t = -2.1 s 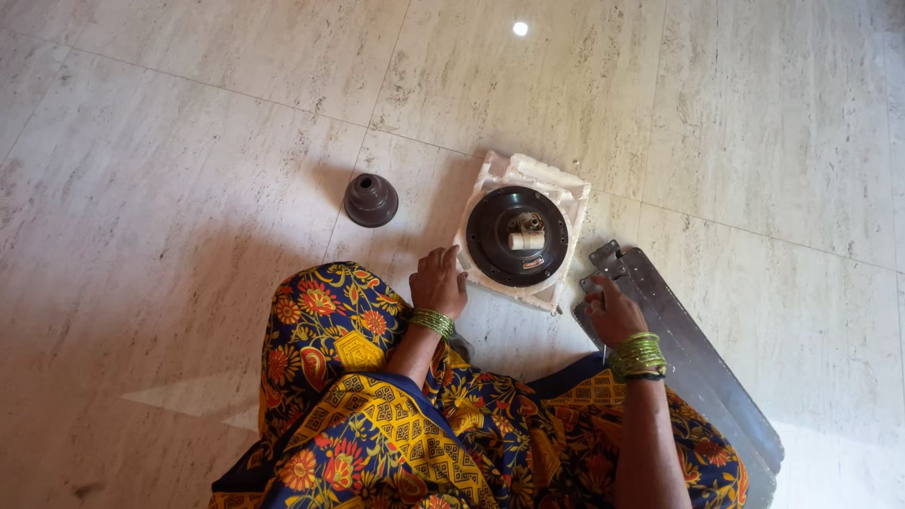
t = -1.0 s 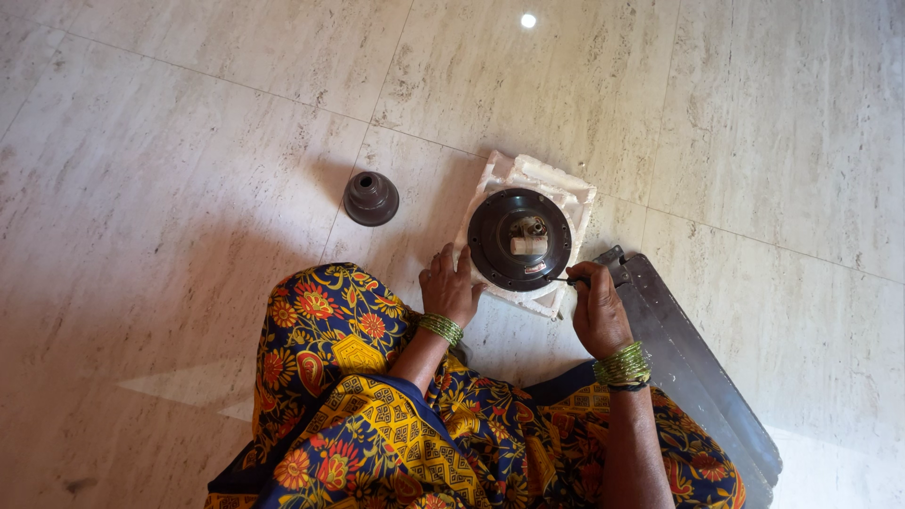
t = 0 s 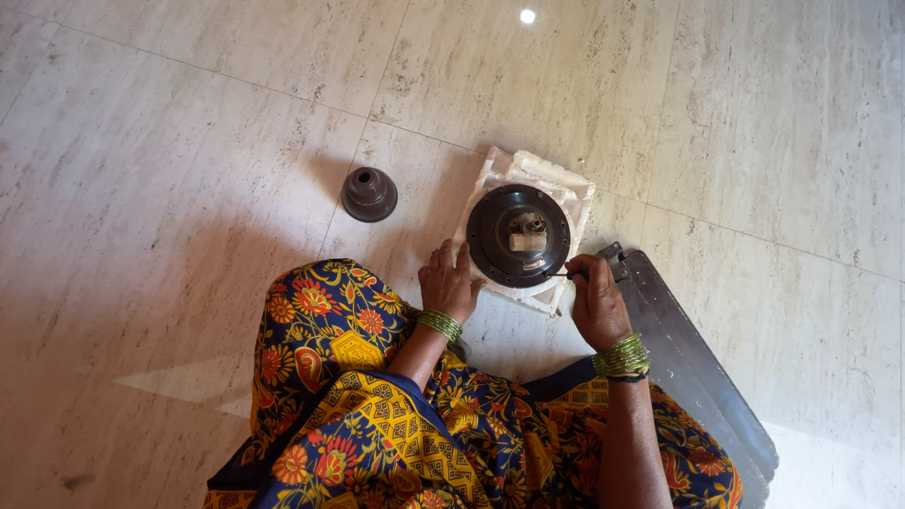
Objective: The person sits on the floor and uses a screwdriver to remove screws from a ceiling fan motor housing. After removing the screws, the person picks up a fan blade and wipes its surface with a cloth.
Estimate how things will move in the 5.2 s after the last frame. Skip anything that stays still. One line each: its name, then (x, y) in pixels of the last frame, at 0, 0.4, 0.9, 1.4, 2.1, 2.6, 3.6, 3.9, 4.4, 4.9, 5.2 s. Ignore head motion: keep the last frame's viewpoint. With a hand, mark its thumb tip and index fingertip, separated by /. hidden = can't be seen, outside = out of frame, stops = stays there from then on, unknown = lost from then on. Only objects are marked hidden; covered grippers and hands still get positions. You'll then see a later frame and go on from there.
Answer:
right hand: (577, 275)/(577, 267) (578, 275)/(577, 266) (578, 278)/(578, 263) (577, 279)/(577, 262) (577, 278)/(573, 262) (575, 271)/(575, 263) (569, 275)/(575, 268) (569, 265)/(592, 244) (573, 269)/(588, 256) stops

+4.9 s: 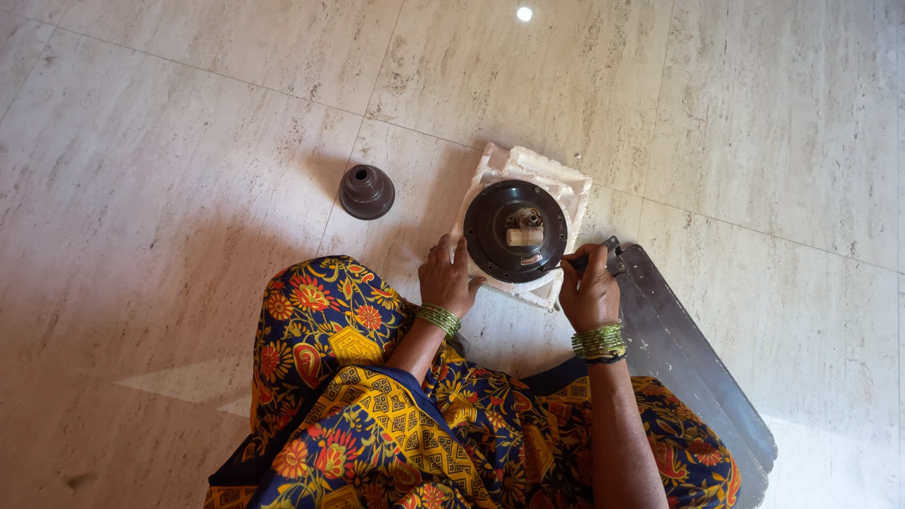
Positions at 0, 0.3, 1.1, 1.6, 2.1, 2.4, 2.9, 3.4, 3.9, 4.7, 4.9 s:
black-handled screwdriver: (573, 263) (574, 264) (573, 263) (549, 268) (578, 259) (577, 260) (570, 258) (569, 260) (575, 255) (578, 259) (572, 264)
left hand: (482, 282)/(461, 237) (480, 278)/(458, 231) (489, 283)/(458, 231) (489, 282)/(460, 229) (490, 282)/(459, 230) (491, 282)/(460, 230) (491, 282)/(459, 229) (491, 282)/(460, 229) (490, 282)/(459, 229) (474, 284)/(468, 224) (489, 279)/(473, 220)
right hand: (563, 262)/(580, 254) (567, 261)/(584, 254) (562, 258)/(583, 252) (543, 271)/(552, 258) (573, 254)/(592, 245) (570, 254)/(588, 246) (563, 264)/(576, 249) (564, 264)/(576, 249) (568, 259)/(586, 241) (576, 254)/(588, 256) (570, 258)/(585, 258)

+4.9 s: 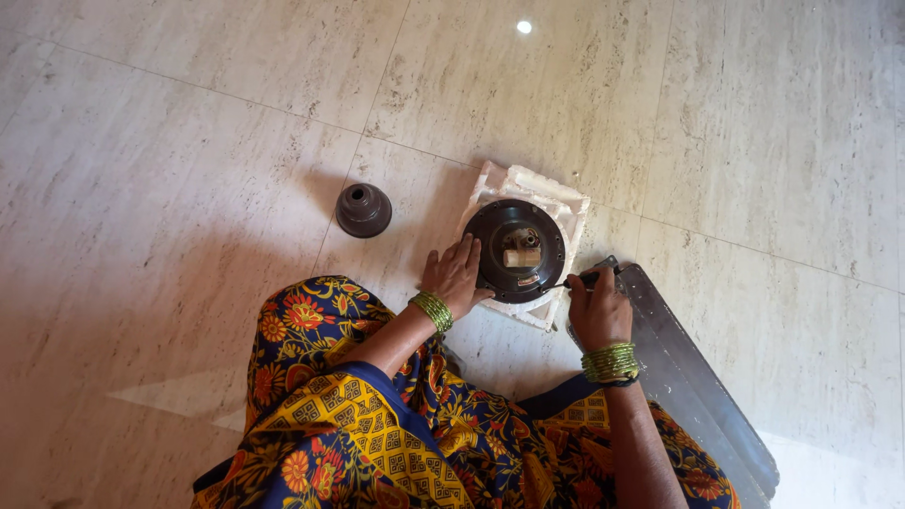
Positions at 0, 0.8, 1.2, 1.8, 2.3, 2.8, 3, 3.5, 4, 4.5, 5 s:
black-handled screwdriver: (574, 283) (563, 277) (568, 275) (574, 282) (572, 267) (586, 301) (561, 308) (535, 329) (581, 301) (572, 298) (568, 297)
left hand: (491, 296)/(475, 237) (487, 298)/(479, 237) (486, 297)/(479, 237) (486, 300)/(478, 237) (492, 303)/(479, 236) (490, 281)/(467, 228) (475, 269)/(456, 233) (467, 246)/(460, 216) (471, 261)/(472, 227) (478, 299)/(472, 237) (480, 298)/(473, 236)
right hand: (572, 277)/(588, 277) (555, 281)/(556, 266) (558, 272)/(566, 266) (582, 256)/(574, 282) (568, 252)/(574, 278) (571, 292)/(577, 308) (552, 303)/(557, 316) (521, 328)/(542, 335) (588, 302)/(608, 283) (566, 302)/(575, 284) (561, 301)/(573, 284)

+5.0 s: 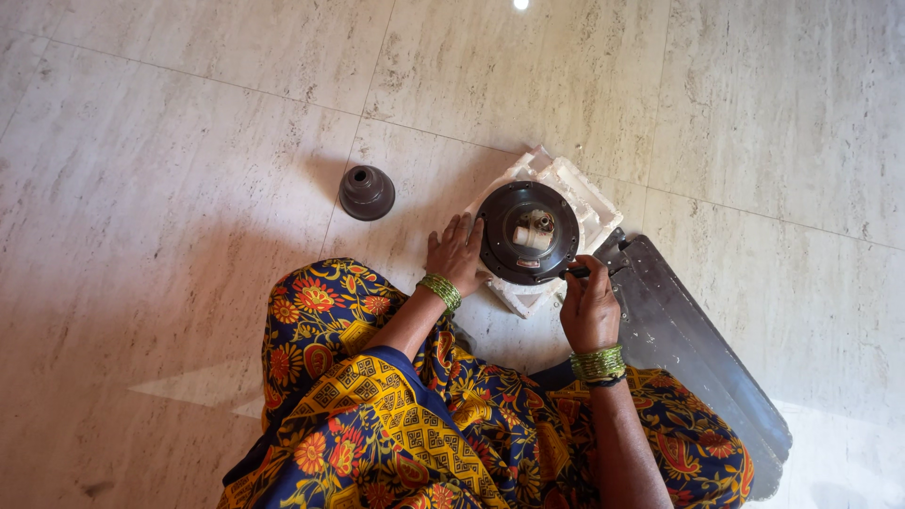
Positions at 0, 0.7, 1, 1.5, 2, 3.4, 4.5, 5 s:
black-handled screwdriver: (577, 271) (571, 285) (559, 280) hidden hidden (572, 273) (561, 272) (563, 272)
left hand: (488, 279)/(479, 217) (490, 280)/(479, 219) (493, 280)/(481, 218) (492, 281)/(483, 218) (549, 299)/(553, 285) (474, 251)/(470, 231) (479, 280)/(471, 239) (481, 292)/(472, 238)
right hand: (570, 276)/(582, 258) (560, 283)/(570, 280) (554, 279)/(572, 290) (565, 303)/(573, 307) (550, 271)/(568, 269) (601, 245)/(578, 273) (585, 253)/(559, 274) (580, 248)/(575, 274)

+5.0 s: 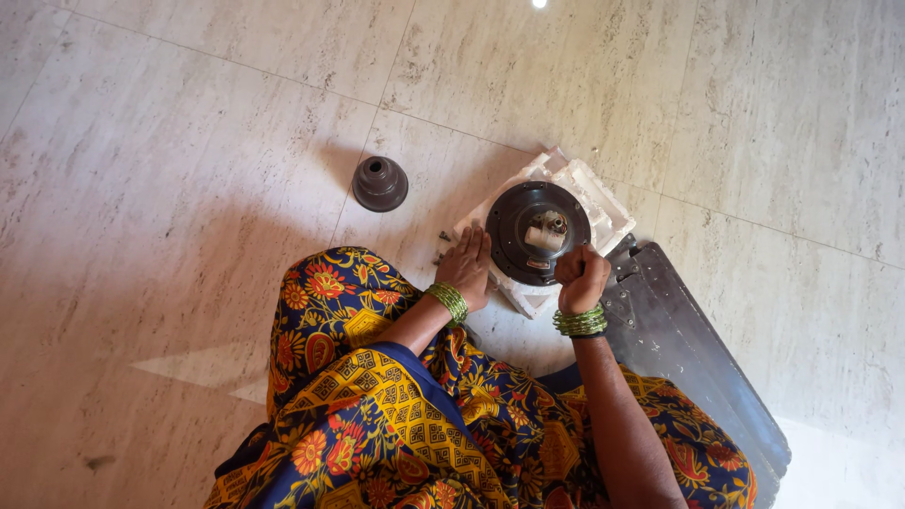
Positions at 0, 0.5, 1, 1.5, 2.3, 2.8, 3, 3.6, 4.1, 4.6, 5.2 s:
black-handled screwdriver: (574, 270) (569, 283) (562, 297) (583, 296) (573, 298) (569, 292) (570, 293) hidden hidden (556, 279) (565, 275)
left hand: (490, 286)/(484, 232) (479, 277)/(493, 235) (532, 302)/(538, 303) (515, 281)/(513, 275) (513, 284)/(511, 273) (513, 286)/(511, 274) (514, 287)/(512, 275) (516, 289)/(514, 276) (516, 289)/(514, 276) (552, 295)/(558, 284) (555, 282)/(558, 277)
right hand: (593, 246)/(586, 272) (576, 274)/(564, 298) (592, 271)/(571, 280) (581, 302)/(583, 291) (572, 300)/(574, 299) (564, 296)/(572, 293) (567, 297)/(572, 294) (562, 288)/(566, 294) (571, 281)/(585, 290) (566, 289)/(573, 289) (625, 252)/(589, 272)

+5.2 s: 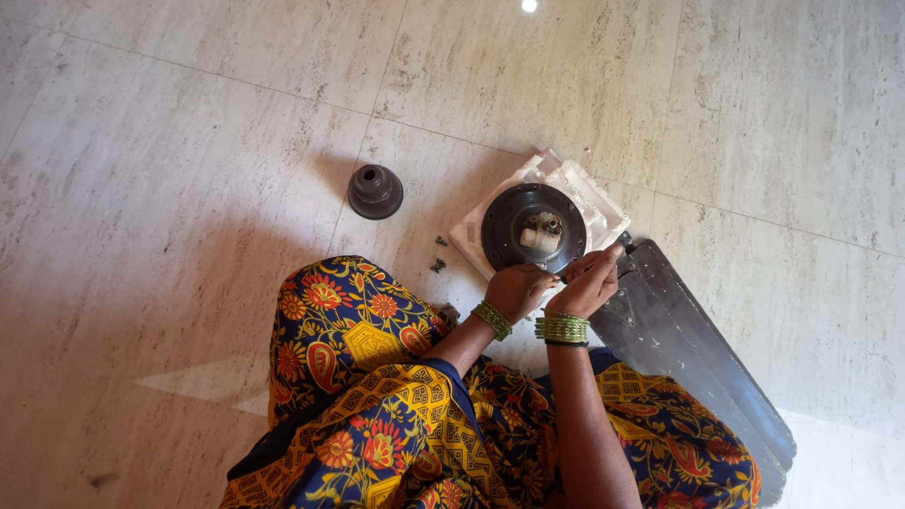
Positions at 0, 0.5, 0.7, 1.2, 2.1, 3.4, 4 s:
black-handled screwdriver: (561, 276) (549, 279) (553, 281) (584, 279) (558, 275) (561, 279) (558, 268)
left hand: (551, 283)/(554, 278) (542, 282)/(542, 279) (543, 285)/(543, 279) (520, 262)/(523, 254) (540, 278)/(547, 271) (551, 280)/(552, 277) (538, 280)/(537, 276)
right hand: (620, 252)/(585, 272) (601, 248)/(578, 280) (594, 244)/(577, 278) (640, 260)/(612, 276) (594, 246)/(573, 273) (604, 257)/(568, 273) (578, 241)/(567, 274)

